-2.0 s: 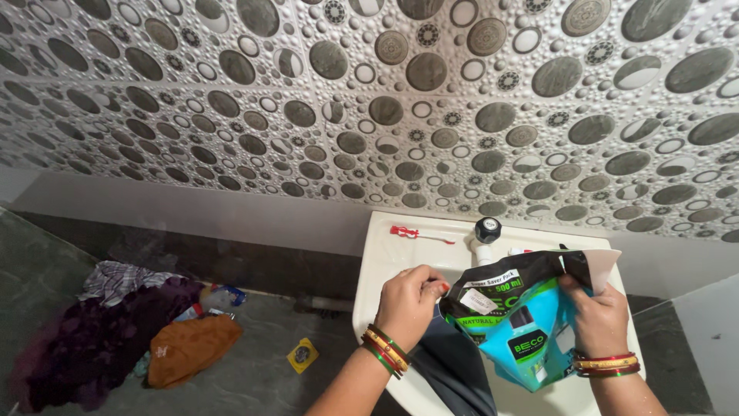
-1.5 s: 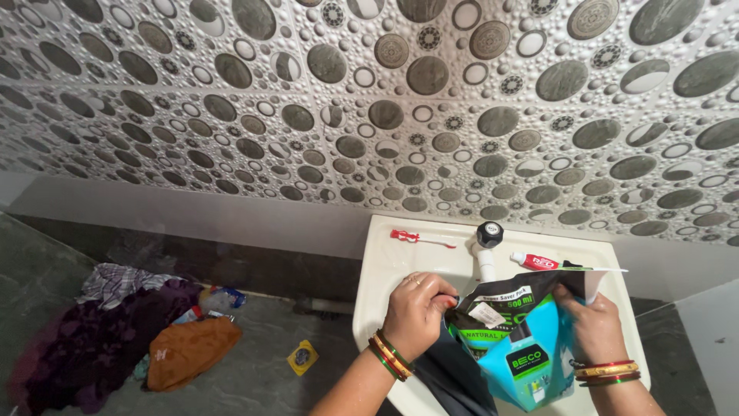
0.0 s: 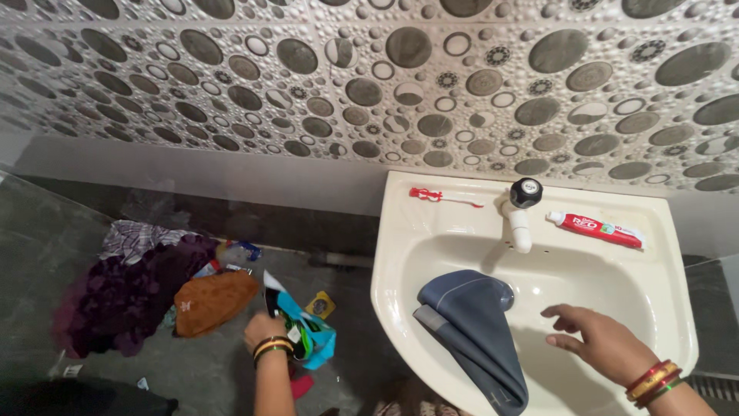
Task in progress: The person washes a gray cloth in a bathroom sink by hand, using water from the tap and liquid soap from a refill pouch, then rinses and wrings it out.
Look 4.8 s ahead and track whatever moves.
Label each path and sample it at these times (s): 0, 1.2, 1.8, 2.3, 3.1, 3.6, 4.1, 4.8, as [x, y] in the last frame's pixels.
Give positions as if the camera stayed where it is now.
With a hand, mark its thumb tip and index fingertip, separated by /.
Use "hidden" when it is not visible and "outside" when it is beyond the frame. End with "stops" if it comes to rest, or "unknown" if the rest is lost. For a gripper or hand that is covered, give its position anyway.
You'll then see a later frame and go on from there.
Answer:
teal and black soap refill pouch: [301, 330] [306, 292] stops
gray cloth: [473, 332] [469, 328] [520, 305] [518, 301] [532, 316] [526, 307] [530, 320] [472, 329]
left hand: [280, 313]/[269, 318] [451, 311]/[448, 283] [524, 326]/[532, 276] [521, 297]/[515, 274] [540, 315]/[548, 285] [534, 350]/[539, 268] [512, 325]/[526, 304] [464, 350]/[467, 344]
right hand: [544, 337]/[548, 316] [467, 381]/[480, 316] [551, 322]/[551, 287] [594, 325]/[600, 297] [568, 352]/[575, 294] [549, 324]/[551, 297] [552, 332]/[552, 307] [594, 265]/[604, 237]

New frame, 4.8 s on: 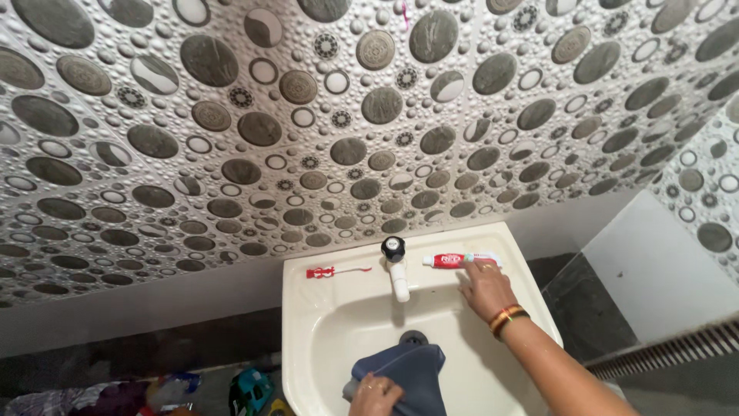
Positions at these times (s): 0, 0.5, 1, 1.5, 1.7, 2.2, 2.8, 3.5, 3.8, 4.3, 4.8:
gray cloth: [406, 377] [406, 375] [410, 372] [402, 371] [404, 371] [409, 371] [420, 368] [426, 362] stops
red toothpaste tube: [461, 261] [441, 311] [387, 246] [338, 257] [349, 269] stops
left hand: [396, 401]/[398, 394] [395, 398]/[396, 394] [402, 396]/[404, 391] [403, 390]/[398, 393] [406, 391]/[399, 392] [405, 393]/[403, 392] [403, 380]/[414, 348] [410, 384]/[425, 353] [408, 382]/[423, 355] stops
right hand: [464, 288]/[463, 262] [459, 317]/[451, 308] [401, 249]/[391, 242] [344, 259]/[343, 256] [352, 254]/[354, 243] [398, 258]/[386, 252] [415, 307]/[407, 312] [420, 291]/[409, 264] [430, 288]/[437, 255] [443, 281]/[460, 251] [455, 281]/[475, 248]

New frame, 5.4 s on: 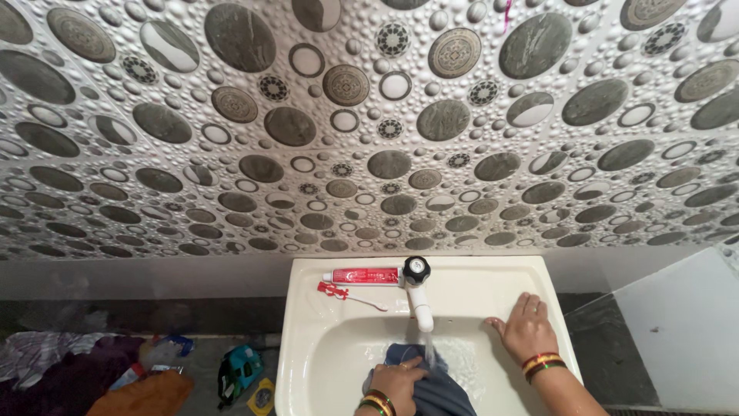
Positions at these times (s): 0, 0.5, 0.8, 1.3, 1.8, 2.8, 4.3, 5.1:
gray cloth: [433, 386] [432, 388] [432, 389] [433, 387] [435, 390] [423, 376] [431, 384] [436, 370]
left hand: [403, 395]/[425, 377] [405, 398]/[424, 377] [405, 399]/[426, 378] [401, 397]/[425, 378] [417, 388]/[427, 370] [414, 383]/[414, 351] [433, 351]/[423, 361] [442, 387]/[415, 341]
right hand: [490, 317]/[528, 292] [430, 338]/[421, 346] [430, 325]/[430, 338] [469, 318]/[483, 289] [483, 301]/[513, 264] [431, 330]/[419, 334] [432, 325]/[428, 323] [454, 337]/[450, 328]

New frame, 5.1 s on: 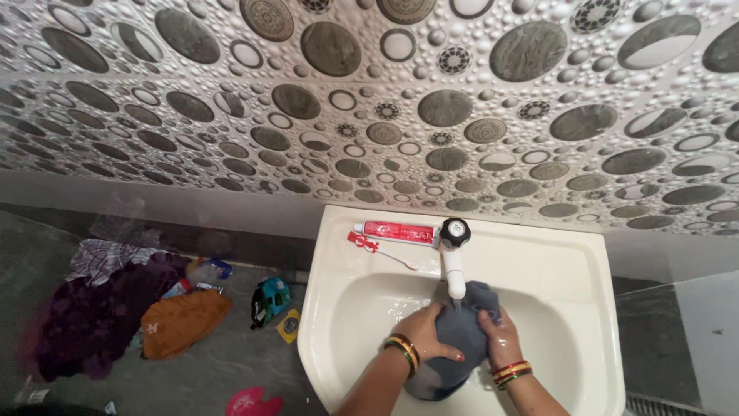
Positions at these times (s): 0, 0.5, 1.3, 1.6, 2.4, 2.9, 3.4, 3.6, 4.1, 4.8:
gray cloth: [457, 341] [487, 330] [454, 350] [471, 362] [446, 364] [452, 354] [444, 358] [438, 354] [452, 357] [455, 355]
left hand: [461, 361]/[440, 308] [465, 338]/[461, 315] [415, 358]/[433, 349] [454, 361]/[429, 293] [421, 343]/[418, 301] [436, 317]/[416, 292] [432, 304]/[434, 306] [424, 292]/[421, 310] [447, 314]/[426, 295] [445, 304]/[451, 296]
right hand: [482, 311]/[479, 301] [497, 355]/[502, 306] [483, 311]/[469, 298] [472, 314]/[459, 306] [430, 306]/[443, 309] [450, 322]/[446, 297] [447, 311]/[453, 308] [440, 300]/[447, 303] [455, 321]/[447, 308] [452, 322]/[446, 298]

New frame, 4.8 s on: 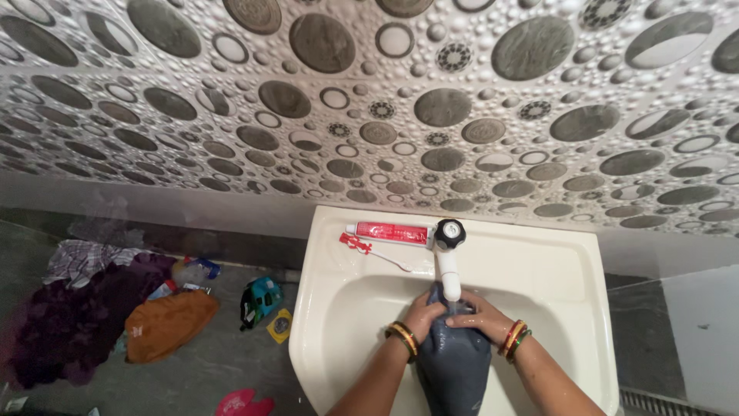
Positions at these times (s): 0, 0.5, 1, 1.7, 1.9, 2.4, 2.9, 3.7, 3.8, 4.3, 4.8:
gray cloth: [454, 356] [453, 351] [441, 354] [448, 361] [448, 356] [444, 351] [439, 344] [451, 339] [453, 338] [433, 335] [437, 330]
left hand: [444, 304]/[449, 296] [477, 380]/[446, 299] [453, 333]/[438, 298] [472, 351]/[421, 297] [468, 374]/[435, 334] [444, 377]/[432, 343] [441, 377]/[436, 319] [455, 375]/[438, 316] [463, 379]/[441, 310] [433, 345]/[424, 318] [463, 363]/[435, 310]
right hand: [450, 322]/[444, 297] [455, 303]/[447, 305] [442, 311]/[458, 288] [477, 305]/[467, 306] [472, 309]/[465, 301] [445, 303]/[438, 304] [452, 300]/[441, 307] [461, 304]/[450, 302] [460, 300]/[452, 300] [452, 301]/[442, 297] [458, 294]/[449, 297]

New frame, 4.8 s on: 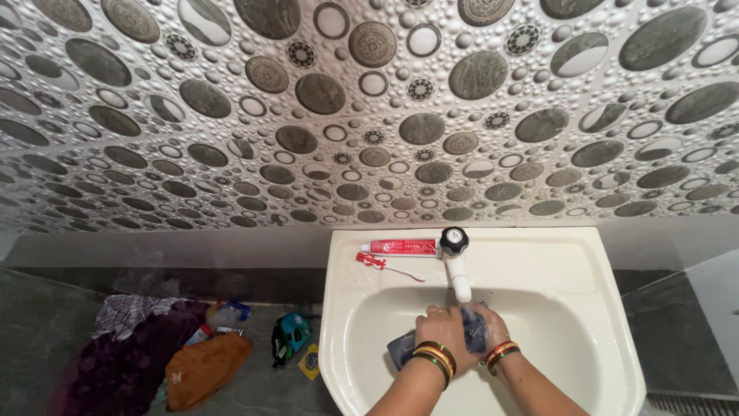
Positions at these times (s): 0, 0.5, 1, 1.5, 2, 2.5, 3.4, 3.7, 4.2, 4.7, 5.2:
gray cloth: [456, 336] [454, 340] [447, 351] [454, 358] [454, 358] [465, 366] [411, 364] [420, 358] [448, 367] [464, 359] [430, 341]
left hand: [482, 361]/[449, 314] [462, 353]/[448, 326] [451, 355]/[439, 324] [453, 344]/[438, 327] [470, 344]/[446, 315] [452, 367]/[436, 327] [399, 358]/[370, 330] [413, 343]/[382, 320] [450, 343]/[436, 325] [462, 341]/[446, 336] [405, 326]/[403, 320]
right hand: [473, 302]/[465, 307] [465, 331]/[468, 297] [451, 321]/[460, 322] [464, 314]/[463, 311] [461, 317]/[464, 306] [456, 240]/[436, 232] [465, 295]/[483, 260] [455, 333]/[458, 327] [461, 310]/[448, 314] [464, 316]/[452, 321] [465, 313]/[444, 314]

